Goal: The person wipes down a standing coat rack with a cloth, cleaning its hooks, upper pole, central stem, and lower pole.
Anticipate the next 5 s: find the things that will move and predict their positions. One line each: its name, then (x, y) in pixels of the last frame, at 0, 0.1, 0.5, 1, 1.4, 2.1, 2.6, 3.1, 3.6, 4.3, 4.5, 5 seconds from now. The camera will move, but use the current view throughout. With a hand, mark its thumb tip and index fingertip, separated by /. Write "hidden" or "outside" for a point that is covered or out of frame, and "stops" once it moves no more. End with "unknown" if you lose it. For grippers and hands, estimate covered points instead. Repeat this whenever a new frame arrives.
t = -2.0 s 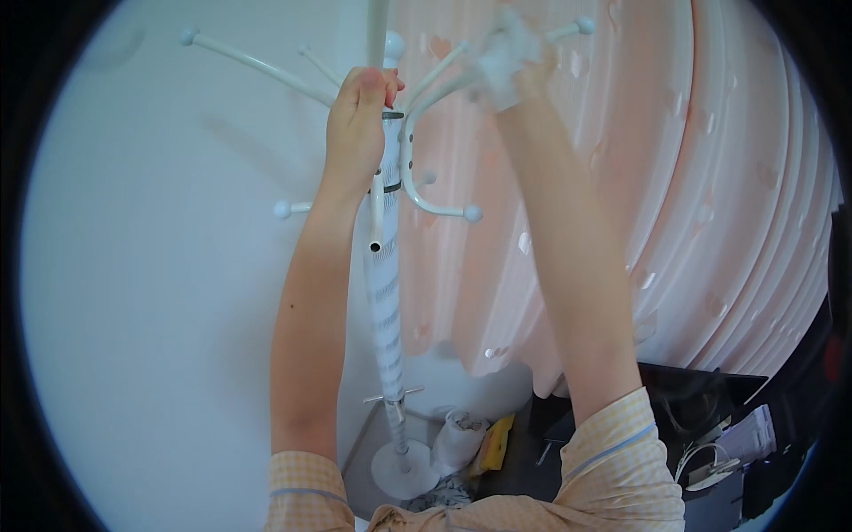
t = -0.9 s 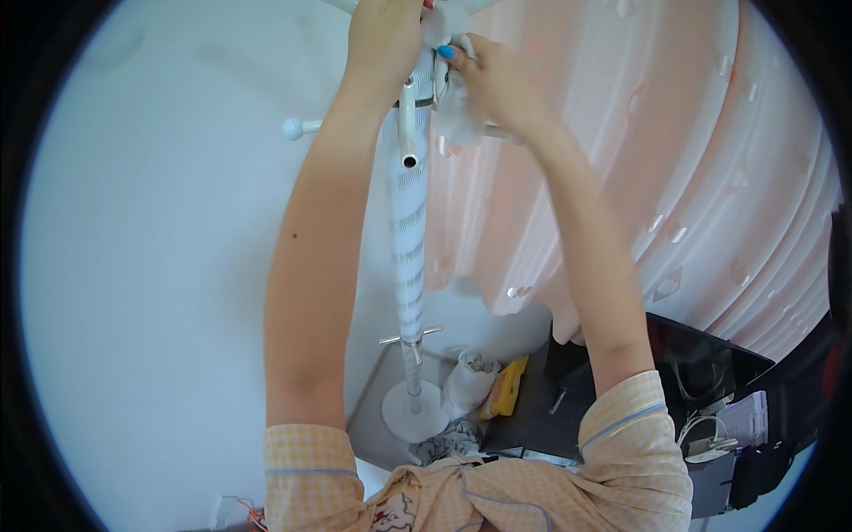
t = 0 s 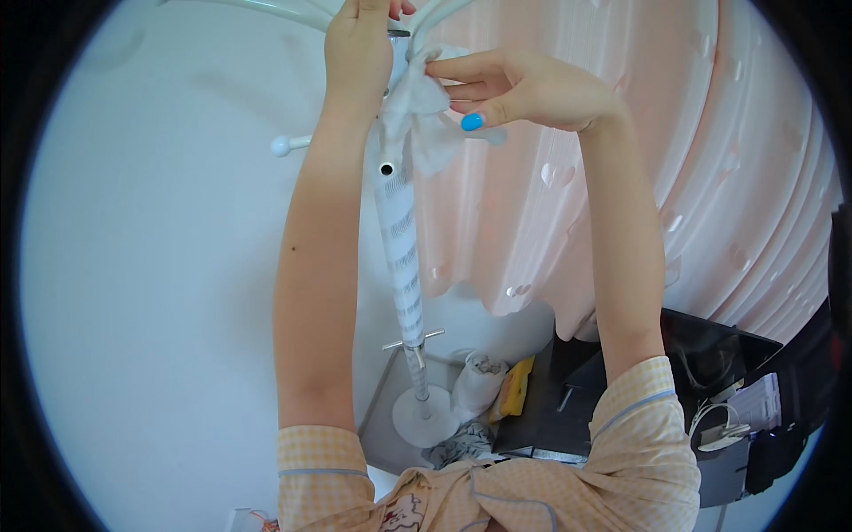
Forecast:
white cleaning cloth: (423, 117) (421, 121) (400, 83) (435, 127) (460, 160) (477, 134) (481, 159) (514, 149) (474, 181) (470, 119) (489, 116) (532, 124)
right hand: (454, 99)/(442, 85) (448, 90)/(435, 72) (403, 61)/(420, 60) (436, 125)/(441, 124) (466, 142)/(470, 131) (510, 100)/(485, 121) (511, 126)/(495, 128) (428, 130)/(452, 129) (428, 115)/(461, 130) (475, 107)/(484, 122) (529, 100)/(502, 115) (567, 139)/(553, 117)

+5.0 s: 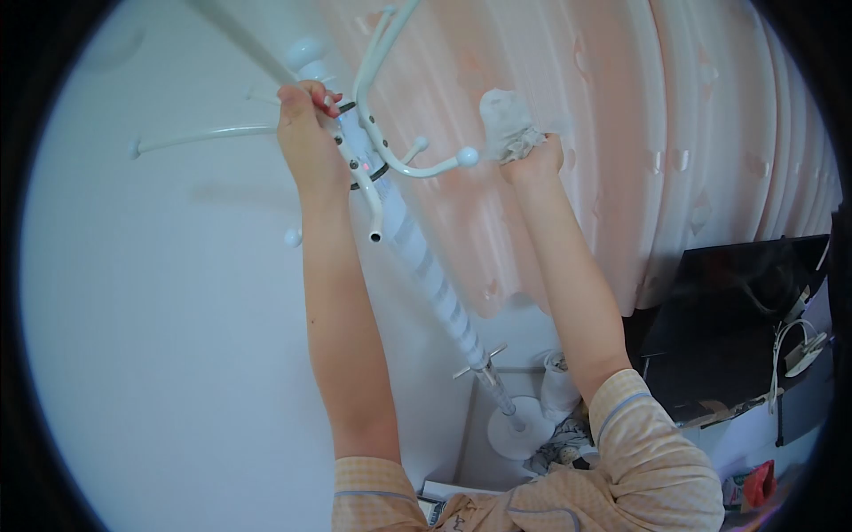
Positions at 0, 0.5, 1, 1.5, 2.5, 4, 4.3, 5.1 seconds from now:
white cleaning cloth: (507, 126) (456, 88) (379, 158) (426, 177) hidden (414, 15) (401, 19) outside
left hand: (276, 89)/(324, 104) (262, 87)/(315, 100) (271, 77)/(309, 104) (257, 96)/(308, 112) (265, 85)/(314, 103) (250, 102)/(305, 116) (248, 111)/(304, 122) (256, 103)/(310, 115)
right hand: (545, 127)/(523, 112) (458, 107)/(441, 107) (398, 155)/(405, 157) (400, 163)/(406, 176) (364, 106)/(372, 142) outside/(391, 7) outside/(385, 6) outside

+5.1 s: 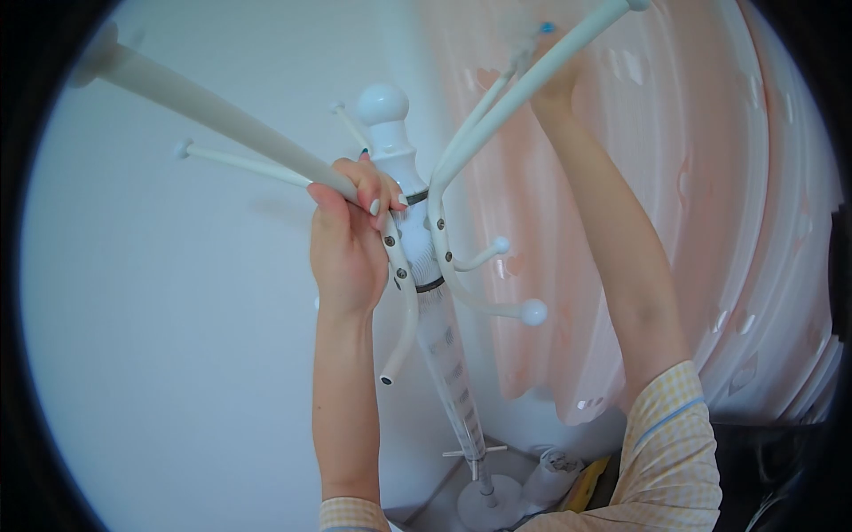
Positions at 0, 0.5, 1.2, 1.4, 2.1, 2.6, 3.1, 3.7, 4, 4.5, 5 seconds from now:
white cleaning cloth: (524, 47) hidden hidden hidden (522, 56) (500, 61) (481, 66) (524, 74) (569, 168) (574, 343) (502, 391)
left hand: (303, 183)/(371, 208) (303, 180)/(375, 214) (343, 161)/(407, 202) (349, 160)/(412, 202) (347, 153)/(416, 191) (316, 191)/(392, 229) (263, 226)/(356, 241) (307, 201)/(386, 229) (376, 162)/(420, 159) (407, 404)/(418, 393) (485, 391)/(480, 373)
right hand: (545, 40)/(535, 36) (457, 90)/(473, 102) (444, 148)/(464, 146) (483, 86)/(503, 93) (481, 87)/(503, 96) (433, 195)/(444, 178) (475, 53)/(493, 68) (531, 42)/(521, 49) (570, 138)/(549, 135) (596, 306)/(559, 272) (530, 350)/(520, 327)

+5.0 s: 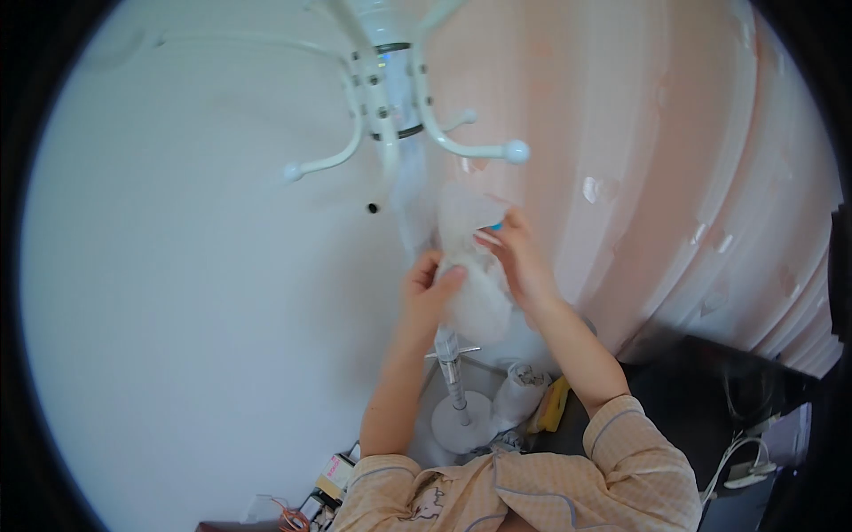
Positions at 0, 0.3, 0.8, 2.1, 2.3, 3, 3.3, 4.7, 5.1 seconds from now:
white cleaning cloth: (473, 273) (299, 295) (274, 71) outside (306, 1) (304, 88) hidden (365, 141) (374, 130)
left hand: (454, 272)/(449, 254) (284, 276)/(274, 273) (284, 66)/(273, 60) outside outside (284, 102)/(294, 103) (390, 125)/(390, 125) (341, 111)/(358, 116) (342, 124)/(377, 113)
right hand: (502, 226)/(490, 206) (427, 208)/(470, 149) (389, 196)/(437, 129) (410, 221)/(457, 152) (408, 220)/(458, 153) (414, 210)/(432, 176) (407, 205)/(425, 173) (400, 201)/(422, 163) (401, 205)/(451, 142)

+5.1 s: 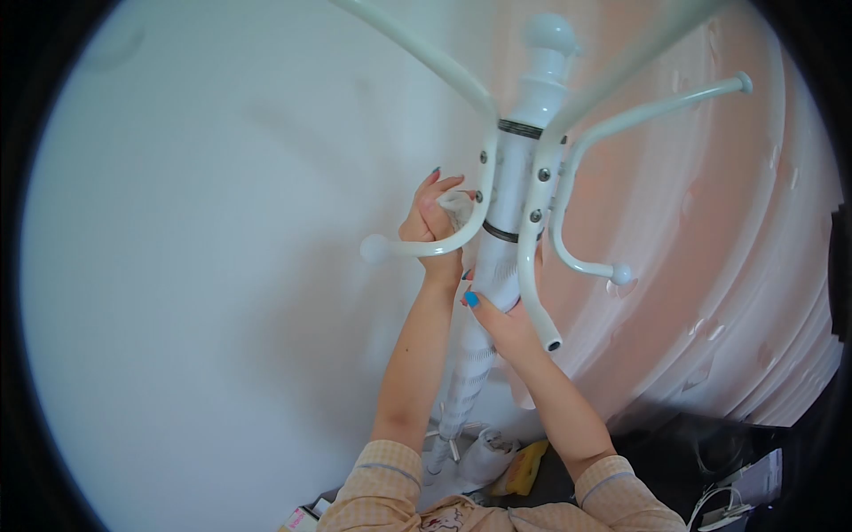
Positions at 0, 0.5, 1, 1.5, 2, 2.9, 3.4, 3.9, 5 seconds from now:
white cleaning cloth: (455, 207) (422, 251) (385, 350) (456, 428) (477, 432) (585, 34) (538, 90) (529, 68) (499, 30)
left hand: (425, 192)/(454, 185) (389, 229)/(405, 226) (348, 343)/(375, 317) (442, 424)/(435, 400) (448, 434)/(443, 423) (568, 54)/(556, 36) (547, 102)/(541, 79) (564, 36)/(532, 48) outside/(475, 26)
right hand: (467, 299)/(520, 235) (468, 294)/(538, 221) (487, 328)/(526, 265) (471, 402)/(467, 394) (493, 371)/(484, 375) (480, 295)/(488, 245) (480, 298)/(488, 252) (481, 298)/(490, 252) (482, 295)/(494, 243)

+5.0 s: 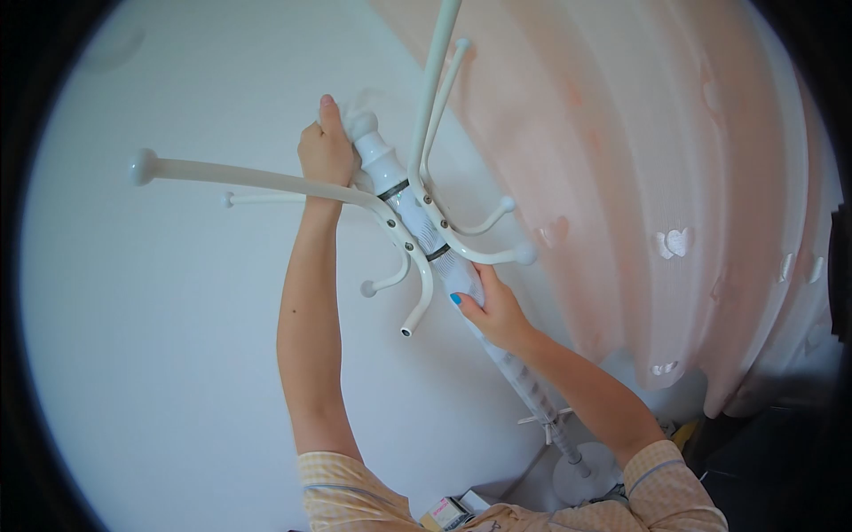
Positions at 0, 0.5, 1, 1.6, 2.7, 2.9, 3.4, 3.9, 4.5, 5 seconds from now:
white cleaning cloth: (355, 126) (275, 132) (365, 146) (358, 208) (302, 284) (393, 398) (474, 408) (479, 367) (409, 230) hidden
left hand: (335, 100)/(350, 130) (303, 166)/(289, 132) (358, 192)/(398, 170) (363, 213)/(355, 166) (264, 281)/(269, 273) (369, 364)/(364, 357) (434, 396)/(430, 379) (478, 388)/(465, 367) (488, 313)/(459, 284) (487, 312)/(462, 285)
right hand: (459, 298)/(469, 253) (460, 301)/(470, 256) (460, 295)/(469, 253) (460, 295)/(468, 255) (465, 303)/(471, 264) (485, 315)/(494, 280) (475, 388)/(476, 378) (491, 374)/(478, 346) (424, 251)/(401, 234) (425, 247)/(406, 221)

